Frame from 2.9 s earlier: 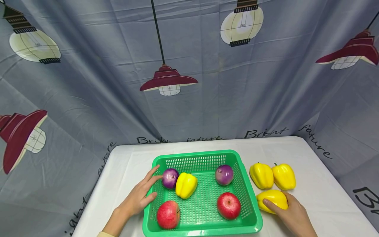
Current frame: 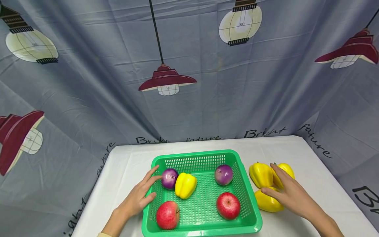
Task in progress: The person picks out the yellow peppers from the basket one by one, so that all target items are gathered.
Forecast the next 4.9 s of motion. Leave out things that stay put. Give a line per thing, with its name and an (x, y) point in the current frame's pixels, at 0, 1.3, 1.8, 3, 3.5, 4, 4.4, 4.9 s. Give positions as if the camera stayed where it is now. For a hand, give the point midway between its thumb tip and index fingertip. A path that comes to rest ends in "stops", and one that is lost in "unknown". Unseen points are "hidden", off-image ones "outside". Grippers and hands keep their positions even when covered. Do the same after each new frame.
right hand: (270, 177) (225, 177) (213, 175) (194, 182) (190, 184) (189, 185) stops

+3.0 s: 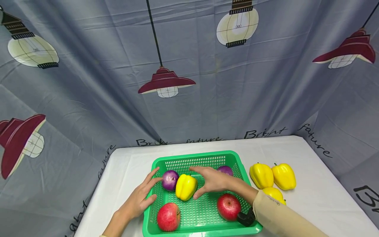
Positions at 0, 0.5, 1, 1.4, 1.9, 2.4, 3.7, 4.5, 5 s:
yellow bell pepper: (187, 187) (187, 187) (187, 187) (187, 188) (186, 187) (185, 187) (191, 178) (193, 175) (196, 172)
right hand: (194, 183) (190, 185) (189, 187) (188, 187) (187, 188) (187, 189) (192, 181) (193, 176) (197, 173)

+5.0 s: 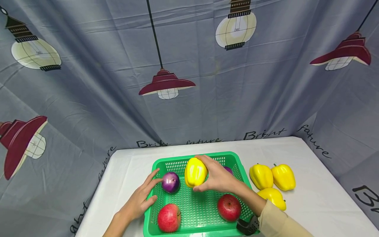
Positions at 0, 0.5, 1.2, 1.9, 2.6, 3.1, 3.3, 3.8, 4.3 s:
yellow bell pepper: (196, 172) (206, 168) (230, 167) (263, 172) (288, 185) (299, 193) (302, 197) (302, 199) (301, 200)
right hand: (197, 173) (208, 168) (232, 167) (267, 170) (294, 183) (306, 191) (308, 194) (309, 197) (308, 199)

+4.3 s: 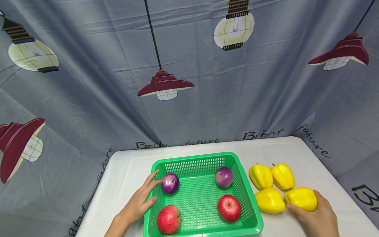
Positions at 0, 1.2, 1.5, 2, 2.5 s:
right hand: (308, 199) (307, 192) (308, 193) (312, 191) (303, 182)

